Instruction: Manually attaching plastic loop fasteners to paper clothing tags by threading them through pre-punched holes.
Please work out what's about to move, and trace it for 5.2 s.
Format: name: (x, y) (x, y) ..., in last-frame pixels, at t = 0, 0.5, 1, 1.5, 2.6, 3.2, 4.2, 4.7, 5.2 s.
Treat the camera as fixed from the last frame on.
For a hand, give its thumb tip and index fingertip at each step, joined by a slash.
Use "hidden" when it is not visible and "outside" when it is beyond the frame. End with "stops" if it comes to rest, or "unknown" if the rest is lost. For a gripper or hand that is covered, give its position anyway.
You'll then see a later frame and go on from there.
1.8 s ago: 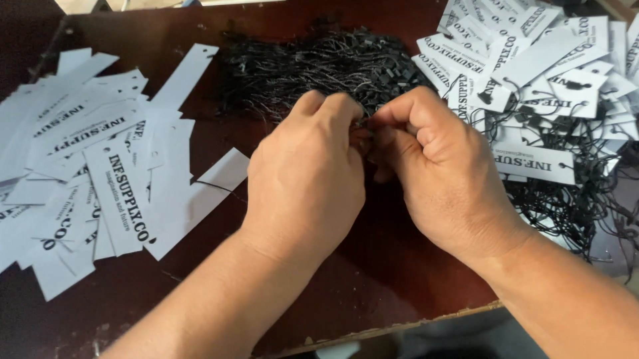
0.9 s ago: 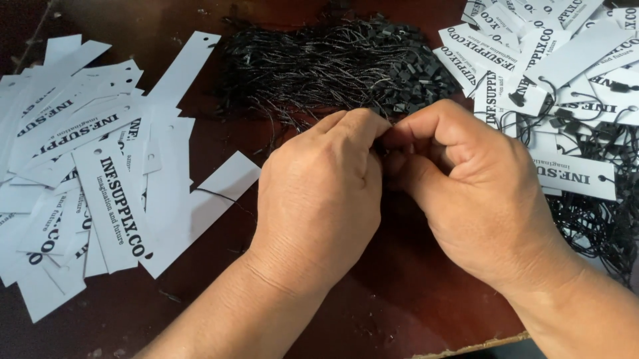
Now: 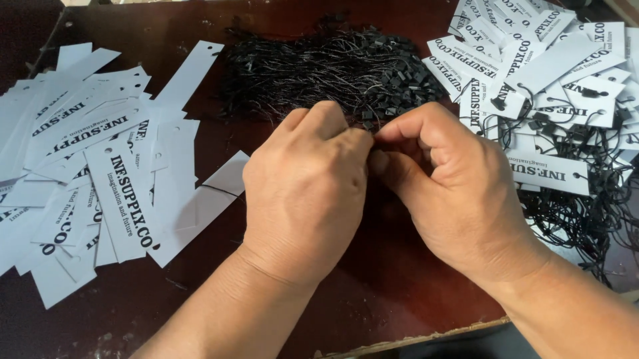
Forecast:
black string loop fastener: (373, 143) (394, 117) (384, 136) (387, 143) (421, 121) (387, 132) (390, 149) stops
left hand: (339, 139)/(343, 175) (335, 115)/(334, 123) (346, 132)/(358, 152) (360, 133)/(364, 155) (350, 127)/(339, 143) (374, 154)/(374, 140) (380, 149)/(372, 170) (371, 144)/(358, 170) (370, 136)/(352, 161)
right hand: (375, 158)/(382, 150) (475, 108)/(472, 111) (370, 161)/(369, 142) (381, 148)/(391, 174) (485, 94)/(459, 121) (405, 140)/(399, 128) (389, 155)/(400, 148) (388, 164)/(388, 162) (393, 145)/(394, 159)

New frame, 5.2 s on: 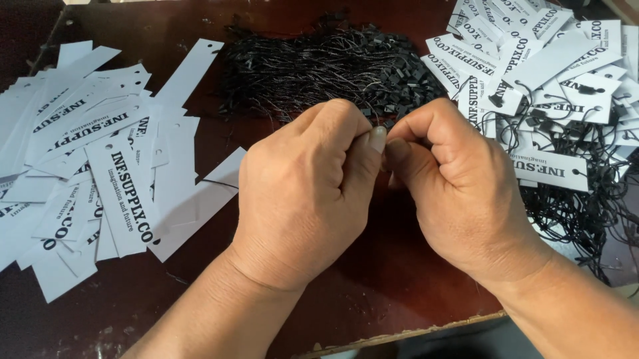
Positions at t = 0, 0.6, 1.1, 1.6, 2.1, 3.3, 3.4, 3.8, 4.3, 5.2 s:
black string loop fastener: (385, 140) (391, 167) (389, 169) stops
white INF.SUPPLY.CO paper tag: (124, 196) (124, 196) (115, 208) (108, 218) (103, 226) (91, 206) (91, 208) (110, 222) (153, 198) (140, 157)
white INF.SUPPLY.CO paper tag: hidden hidden hidden hidden hidden hidden hidden (69, 221) (78, 206) (93, 193)
left hand: (369, 130)/(351, 154) (334, 96)/(319, 134) (215, 106)/(227, 96) (142, 148)/(84, 141) (125, 144)/(62, 121) (117, 148)/(86, 137) (116, 143)/(58, 117) (108, 151)/(64, 120) (111, 158)/(60, 137) (63, 114)/(63, 110)

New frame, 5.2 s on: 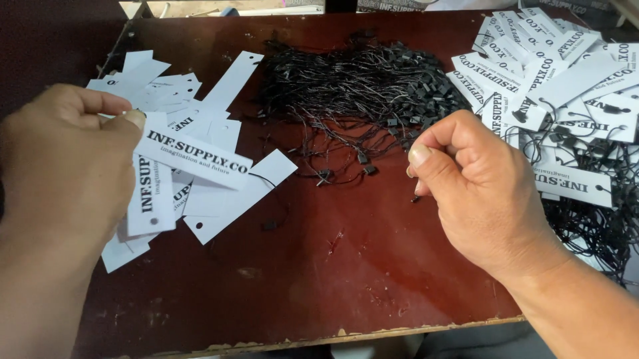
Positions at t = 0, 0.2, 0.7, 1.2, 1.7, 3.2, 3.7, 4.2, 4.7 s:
black string loop fastener: (412, 178) (411, 178) (412, 180) (411, 179) (425, 166) (410, 152) (392, 153) (384, 156) (409, 177)
white INF.SUPPLY.CO paper tag: (192, 153) (187, 155) (174, 149) (179, 103) (341, 186) (400, 223) (451, 240) (474, 79) (442, 90)
white INF.SUPPLY.CO paper tag: (151, 182) (145, 191) (141, 185) (162, 191) stops
left hand: (131, 113)/(131, 110) (127, 113)/(124, 123) (104, 96)/(102, 103) (77, 94)/(116, 132) (283, 173)/(286, 145) (415, 160)/(425, 175) (383, 162)/(386, 187) (351, 142)/(363, 155) (361, 196)/(364, 214)
right hand: (419, 151)/(421, 165) (419, 151)/(421, 165) (419, 151)/(421, 165) (419, 150)/(422, 164) (433, 137)/(419, 147) (415, 160)/(417, 167) (396, 188)/(391, 169) (420, 143)/(407, 155) (436, 135)/(446, 164)

